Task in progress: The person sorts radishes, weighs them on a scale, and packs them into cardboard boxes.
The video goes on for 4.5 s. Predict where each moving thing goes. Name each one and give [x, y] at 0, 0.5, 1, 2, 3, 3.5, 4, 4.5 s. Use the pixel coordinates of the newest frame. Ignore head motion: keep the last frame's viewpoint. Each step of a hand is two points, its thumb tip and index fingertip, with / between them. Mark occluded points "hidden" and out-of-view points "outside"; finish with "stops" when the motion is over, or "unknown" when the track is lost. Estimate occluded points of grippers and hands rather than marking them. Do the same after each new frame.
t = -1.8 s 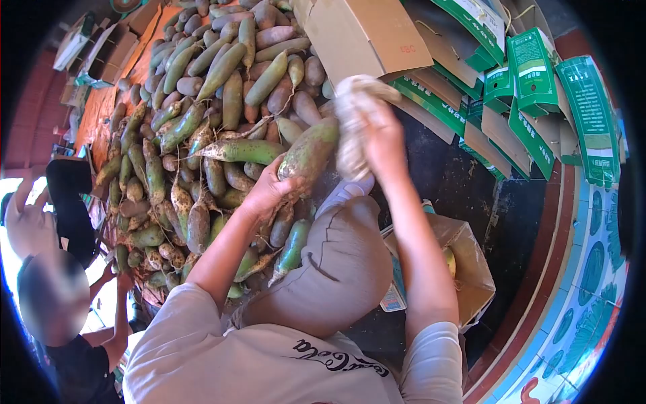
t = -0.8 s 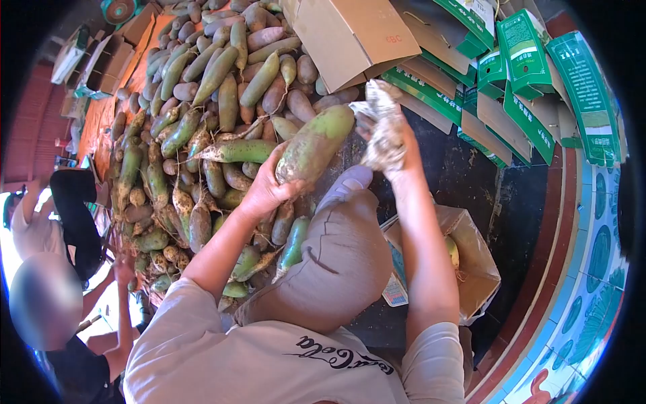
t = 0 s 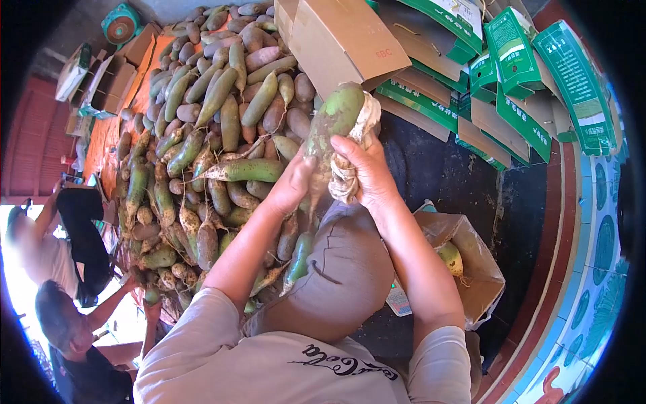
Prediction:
large green radish with muddy tip: [331, 129] [324, 143] [312, 146] [305, 141] [417, 322] [440, 326] [460, 311] [490, 313]
dirty white wiping cloth: [352, 151] [367, 123] [336, 132] [329, 140] [420, 222] [370, 315] stops
left hand: [316, 157]/[323, 142] [309, 124]/[317, 122] [313, 137]/[313, 121] [306, 128]/[303, 114] [391, 334]/[464, 235] [452, 297]/[467, 289] [464, 278]/[469, 260] [473, 339]/[497, 286]
right hand: [337, 136]/[345, 115] [383, 108]/[382, 101] [349, 123]/[344, 123] [335, 127]/[342, 116] [446, 298]/[439, 277] [423, 360]/[443, 332] [467, 343]/[444, 345] [493, 356]/[505, 332]

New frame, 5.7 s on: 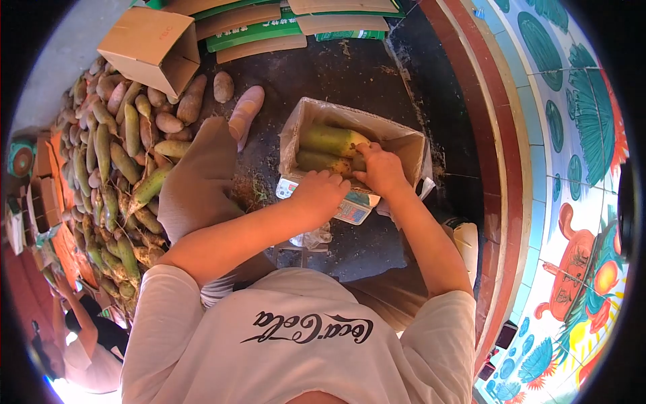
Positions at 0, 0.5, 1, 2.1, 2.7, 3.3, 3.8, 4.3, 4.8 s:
plump green radish with yellow tip: hidden hidden hidden hidden hidden hidden [154, 269] [155, 255] [164, 261]
left hand: [333, 211]/[344, 188] [332, 212]/[344, 187] [332, 212]/[342, 186] [331, 215]/[343, 183] [330, 219]/[346, 182] [324, 218]/[333, 179] [127, 248]/[125, 249] [170, 259]/[152, 264] [156, 254]/[156, 254]
right hand: [359, 175]/[364, 148] [378, 176]/[391, 163] [370, 181]/[382, 165] [381, 174]/[387, 153] [352, 171]/[361, 151] [360, 156]/[358, 150] [353, 200]/[358, 200] [306, 234]/[309, 227] [316, 230]/[317, 218]

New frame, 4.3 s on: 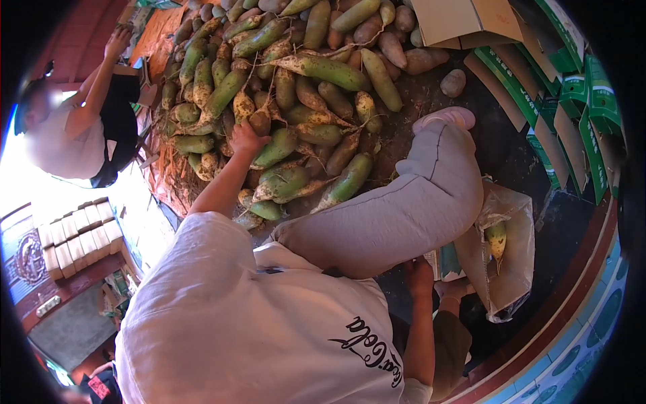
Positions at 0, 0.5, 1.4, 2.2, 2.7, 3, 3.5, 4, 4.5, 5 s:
dirty white wiping cloth: hidden hidden [478, 292] [444, 103] [421, 60] [430, 67] [471, 93] [445, 98] [435, 101] [460, 69]
plump green radish with yellow tip: [259, 121] [266, 138] [337, 122] [353, 100] [352, 27] [374, 27] [405, 35] [430, 70] [393, 43] [402, 46]
left hand: [268, 139]/[244, 124] [268, 124]/[261, 121] [340, 117]/[344, 98] [343, 24]/[390, 57] outside outside outside [444, 48]/outside [365, 3]/outside [433, 76]/[403, 1]
right hand: [408, 259]/[413, 256] [401, 255]/[408, 247] [496, 320]/[508, 293] [436, 131]/[441, 75] [407, 77]/[453, 45] [431, 69]/[452, 54] [498, 83]/[468, 57] [457, 87]/[454, 70] [443, 104]/[440, 77] [470, 82]/[453, 52]

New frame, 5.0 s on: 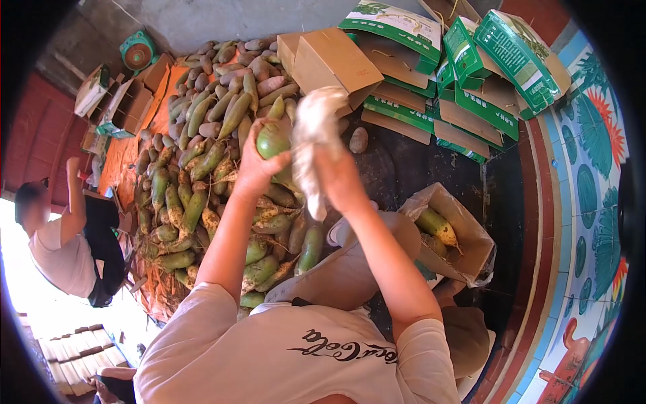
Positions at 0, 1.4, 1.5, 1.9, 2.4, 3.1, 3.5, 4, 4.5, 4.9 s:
dirty white wiping cloth: [314, 141] [324, 164] [334, 168] [325, 183] [326, 192] [320, 158] [327, 180] [318, 164] [354, 155] [324, 156]
plump green radish with yellow tip: [278, 149] [288, 161] [291, 164] [284, 159] [287, 161] [282, 145] [294, 153] [291, 154] [289, 159] [301, 166]
left hand: [297, 154]/[278, 121] [287, 146]/[276, 124] [284, 152]/[279, 127] [275, 149]/[276, 121] [273, 162]/[283, 120] [289, 151]/[275, 126] [304, 170]/[279, 132] [301, 163]/[276, 132] [300, 176]/[284, 132] [304, 187]/[300, 141]
right hand: [311, 147]/[308, 135] [330, 150]/[316, 146] [333, 150]/[316, 146] [329, 157]/[310, 159] [320, 167]/[306, 170] [305, 172]/[320, 150] [332, 154]/[329, 154] [307, 167]/[319, 152] [365, 130]/[359, 129] [319, 156]/[323, 139]

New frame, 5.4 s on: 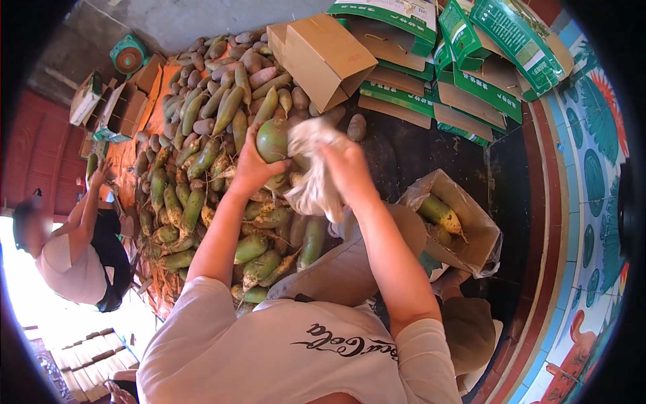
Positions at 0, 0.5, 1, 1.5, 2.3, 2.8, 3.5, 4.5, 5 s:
dirty white wiping cloth: [313, 170] [319, 182] [311, 163] [317, 165] [308, 174] [312, 176] [296, 162] [314, 183] [321, 178]
plump green radish with yellow tip: [277, 144] [271, 140] [272, 137] [279, 139] [270, 142] [276, 142] [261, 140] [273, 147] [272, 146]
left hand: [289, 161]/[263, 121] [262, 128]/[264, 120] [279, 128]/[258, 115] [290, 134]/[264, 117] [277, 132]/[258, 120] [285, 137]/[262, 123] [267, 130]/[253, 128] stops
right hand: [322, 140]/[313, 139] [316, 153]/[312, 149] [297, 175]/[310, 150] [303, 175]/[315, 151] [296, 172]/[305, 154] [305, 174]/[311, 158] [290, 174]/[294, 161] [314, 154]/[308, 152] [316, 154]/[317, 146]

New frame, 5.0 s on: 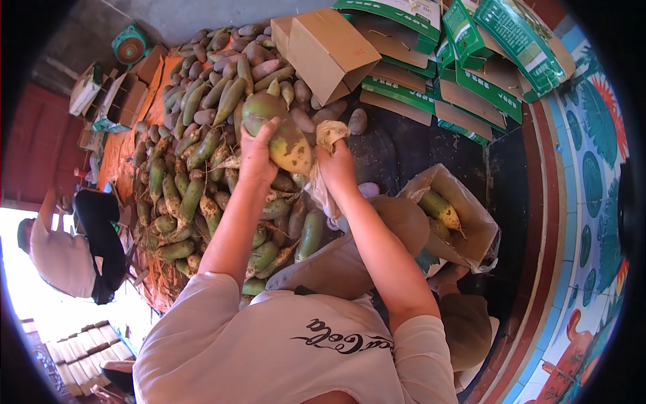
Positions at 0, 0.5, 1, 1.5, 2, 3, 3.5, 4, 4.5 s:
dirty white wiping cloth: [324, 167] [314, 220] [312, 233] hidden hidden hidden hidden hidden hidden
plump green radish with yellow tip: [277, 133] [269, 128] [343, 103] [465, 183] [492, 208] [447, 218] [440, 222] [424, 215] [438, 220]
left hand: [274, 119]/[262, 110] [237, 112]/[267, 102] [281, 62]/[306, 55] [426, 130]/[438, 136] [460, 169]/[460, 170] [434, 220]/[444, 212] [440, 233]/[451, 222] [430, 231]/[441, 220] [445, 205]/[446, 193]
right hand: [320, 143]/[320, 136] [281, 166]/[281, 145] [363, 152]/[385, 102] [466, 214]/[471, 184] [495, 235]/[499, 211] [448, 226]/[439, 216] [455, 229]/[453, 218] [451, 237]/[453, 222] [452, 232]/[458, 219]

